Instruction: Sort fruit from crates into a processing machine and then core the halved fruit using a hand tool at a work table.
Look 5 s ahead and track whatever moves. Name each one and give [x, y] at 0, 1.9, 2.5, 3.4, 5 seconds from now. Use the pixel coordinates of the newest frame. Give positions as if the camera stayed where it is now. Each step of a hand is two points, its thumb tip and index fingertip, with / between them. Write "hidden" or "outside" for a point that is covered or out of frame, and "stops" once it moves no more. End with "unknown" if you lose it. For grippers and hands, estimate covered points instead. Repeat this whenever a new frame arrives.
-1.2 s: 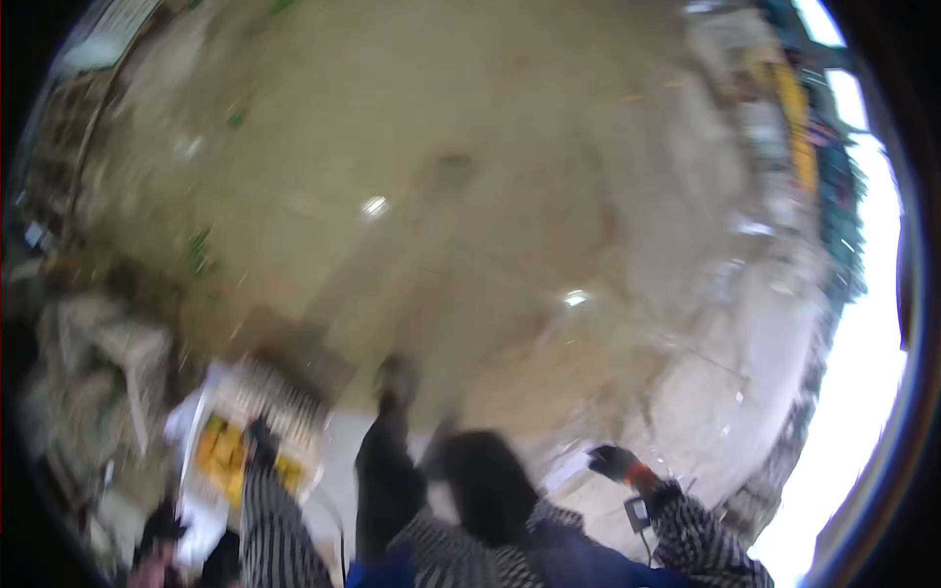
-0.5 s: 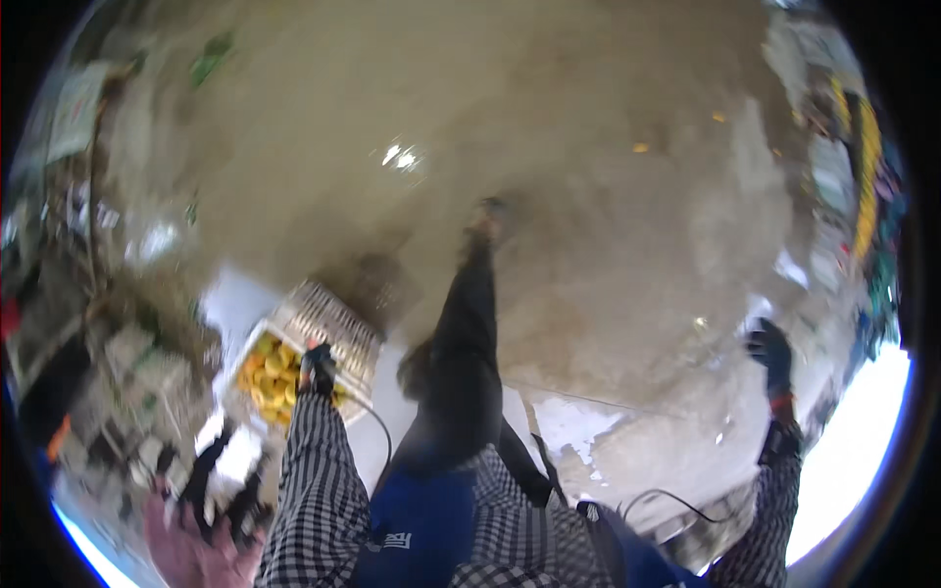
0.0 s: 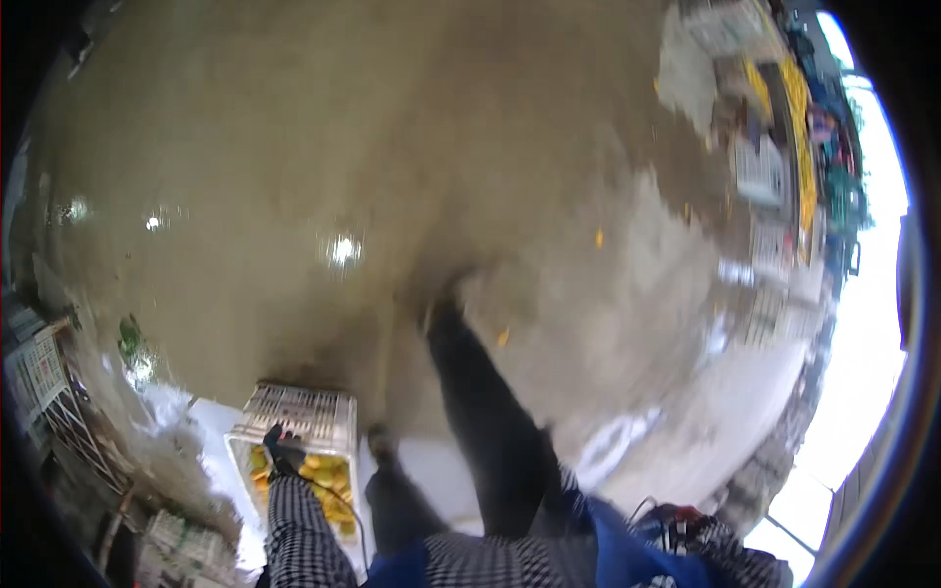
white plastic fruit crate: [297, 459] outside outside outside hidden
left hand: [269, 420]/[275, 425] outside outside outside unknown
right hand: [650, 498]/[643, 492] [698, 82]/[691, 81] [582, 1]/[577, 7] unknown

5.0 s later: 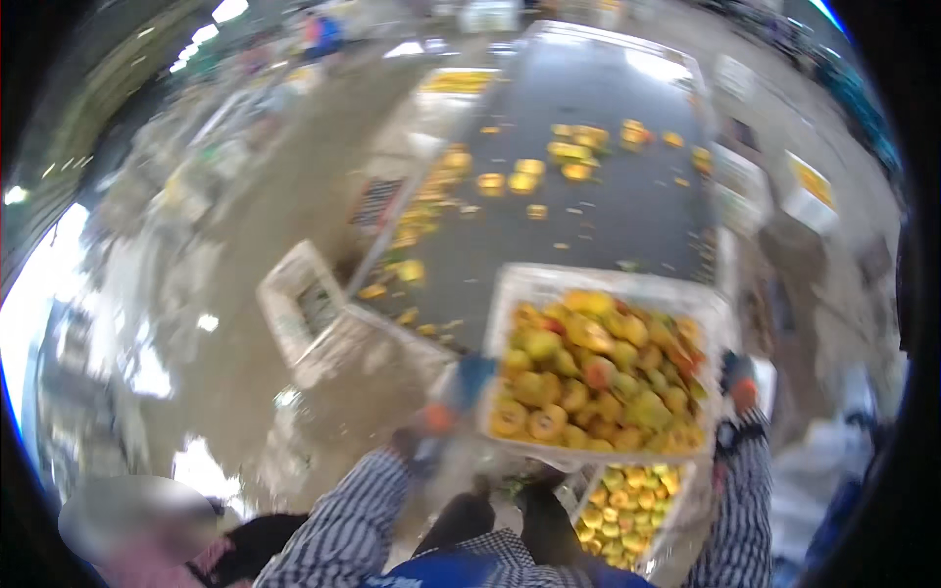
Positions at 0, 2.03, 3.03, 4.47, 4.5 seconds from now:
white plastic fruit crate: [603, 365] [598, 329] [622, 206] [553, 206] [558, 204]
left hand: [472, 381]/[481, 368] [504, 386]/[492, 367] [577, 290]/[567, 284] [453, 271]/[453, 268] [456, 262]/[458, 263]
right hand: [720, 360]/[724, 359] [631, 422]/[630, 406] [669, 270]/[672, 268] [610, 274]/[610, 252] [611, 265]/[611, 245]

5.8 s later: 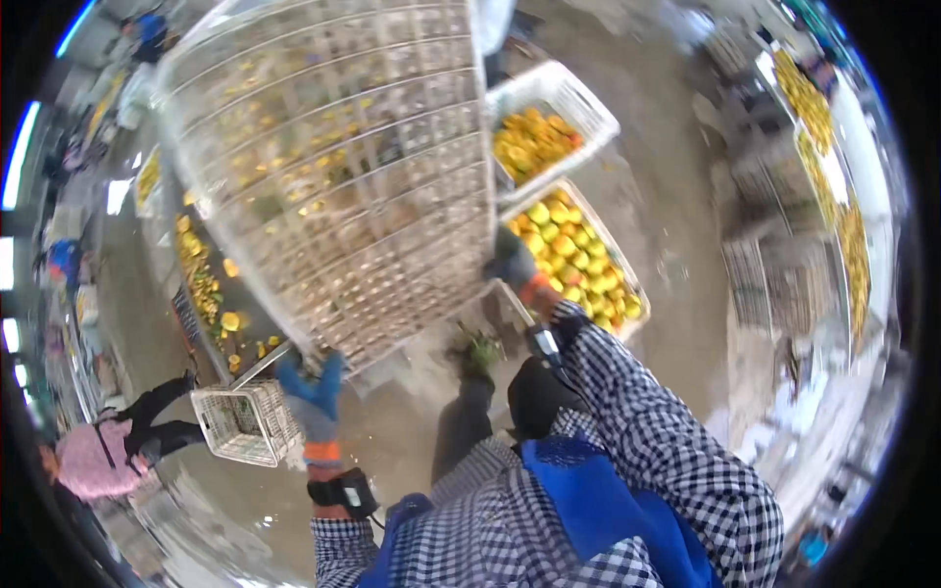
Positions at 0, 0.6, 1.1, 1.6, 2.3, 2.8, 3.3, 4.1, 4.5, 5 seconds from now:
white plastic fruit crate: [338, 176] [527, 173] [656, 246] [725, 266] [735, 233] hidden hidden hidden hidden hidden
left hand: [334, 352]/[308, 343] [543, 334]/[494, 302] [714, 227]/[712, 196] [740, 266]/[734, 246] [544, 310]/[536, 309] [599, 143]/[595, 150] [596, 114]/[594, 120] [571, 41]/[572, 45] [525, 11]/[525, 16] [504, 3]/[505, 6]
right hand: [488, 267]/[489, 225] [564, 313]/[561, 298] [724, 316]/[720, 311] [767, 266]/[773, 255] [709, 265]/[698, 257] [720, 123]/[712, 120] [665, 43]/[660, 52] outside outside outside

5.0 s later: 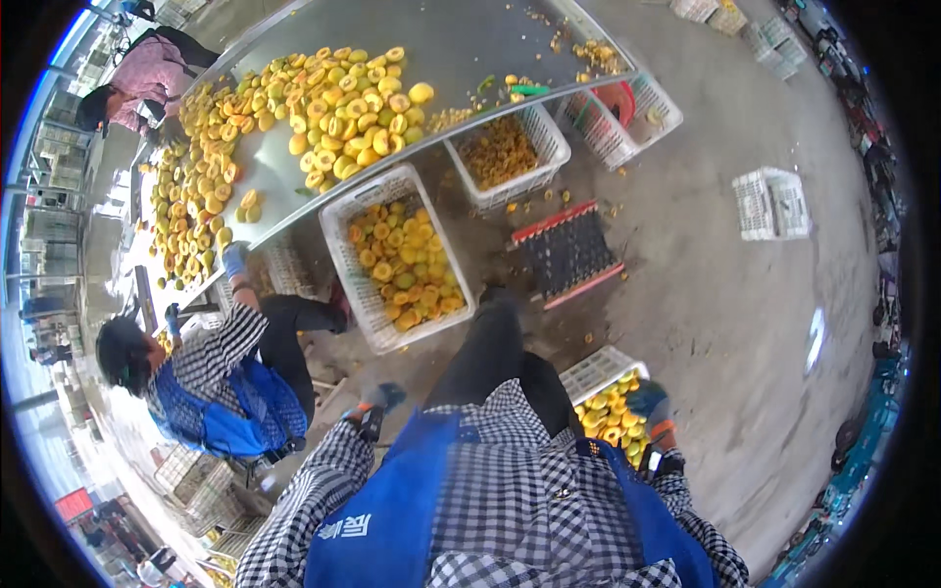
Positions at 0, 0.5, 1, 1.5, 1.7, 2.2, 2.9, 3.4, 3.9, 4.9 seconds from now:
white plastic crate of cored peaches: [397, 260] [397, 260] [397, 260] [397, 260] [397, 260] [397, 260] [404, 297] [405, 313] [389, 277] [393, 292]
green-handled coring tool: [529, 90] [529, 90] [526, 110] [528, 107] [524, 103] [521, 109] [558, 218] [563, 258] [547, 225] [508, 154]
left hand: [395, 393]/[400, 393] [352, 258]/[341, 255] [346, 197]/[327, 192] [319, 171]/[299, 185] [285, 129]/[268, 135] [377, 105]/[361, 99] [473, 300]/[451, 313] [478, 306]/[473, 313] [467, 287]/[467, 303] [471, 323]/[462, 331]
right hand: [642, 384]/[632, 380] [570, 192]/[570, 187] [531, 115]/[535, 108] [539, 112]/[543, 105] [535, 114]/[538, 105] [532, 121]/[535, 113] [571, 238]/[568, 237] [563, 276]/[555, 281] [533, 231]/[525, 232] [514, 170]/[503, 166]

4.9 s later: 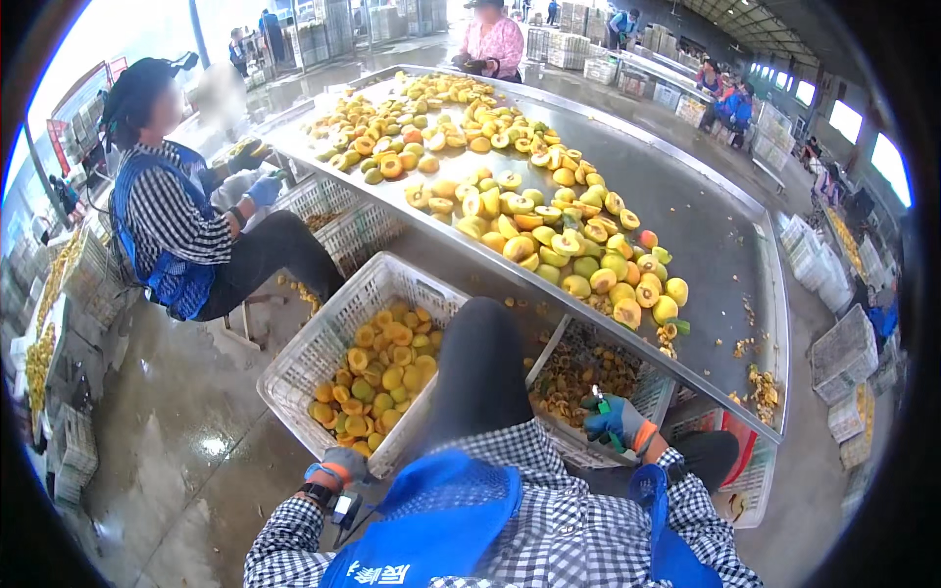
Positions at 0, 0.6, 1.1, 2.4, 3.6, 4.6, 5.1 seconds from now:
green-handled coring tool: [601, 403] [682, 348] [639, 332] [658, 312] [660, 313] [622, 335] [647, 321]
yellow peach half: hidden hidden [574, 275] [632, 293] [634, 293] hidden hidden
yellow peach half: hidden hidden hidden [674, 293] [674, 293] [627, 312] [640, 307]
left hand: [374, 474]/[362, 467] [518, 264]/[501, 224] [586, 288]/[576, 269] [639, 299]/[644, 285] [639, 317]/[650, 277] [634, 313]/[639, 303] [644, 297]/[638, 309]
right hand: [587, 423]/[584, 409] [669, 336]/[664, 330] [627, 342]/[638, 317] [647, 316]/[653, 306] [648, 328]/[654, 315] [626, 351]/[632, 333] [636, 326]/[640, 317]

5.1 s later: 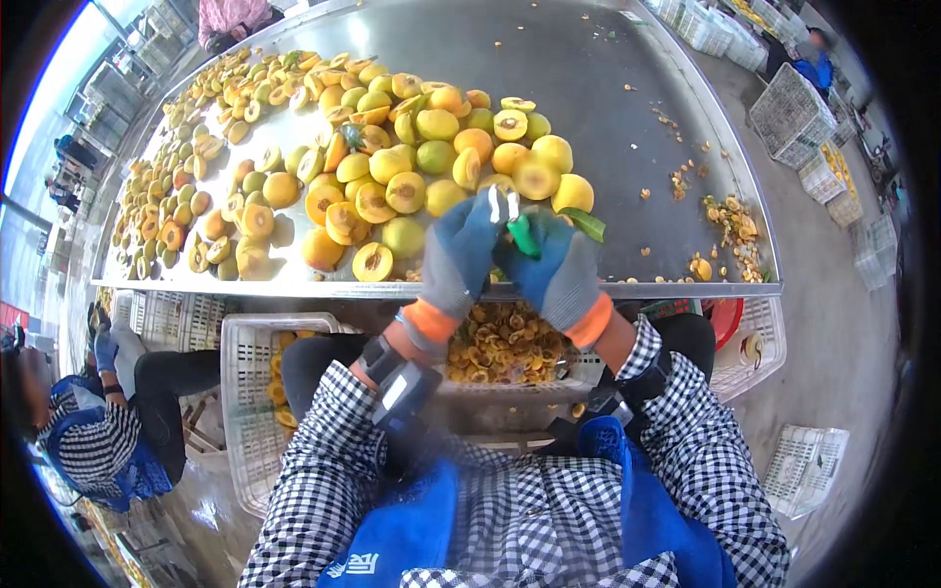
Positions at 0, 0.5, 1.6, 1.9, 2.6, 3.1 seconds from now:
green-handled coring tool: [518, 228] [513, 248] [523, 274] [523, 284] [531, 357] [530, 368]
yellow peach half: [493, 220] [468, 213] hidden hidden hidden hidden
yellow peach half: hidden hidden [510, 235] [516, 254] [531, 325] [528, 335]
left hand: [493, 200]/[499, 214] [484, 205]/[486, 175] [505, 202]/[517, 217] [504, 209]/[516, 228] [534, 288]/[538, 291] [544, 308]/[549, 309]
right hand: [504, 245]/[506, 228] [508, 268]/[511, 248] [497, 303]/[492, 289] [495, 314]/[489, 301] [505, 390]/[506, 385] [507, 420]/[503, 413]

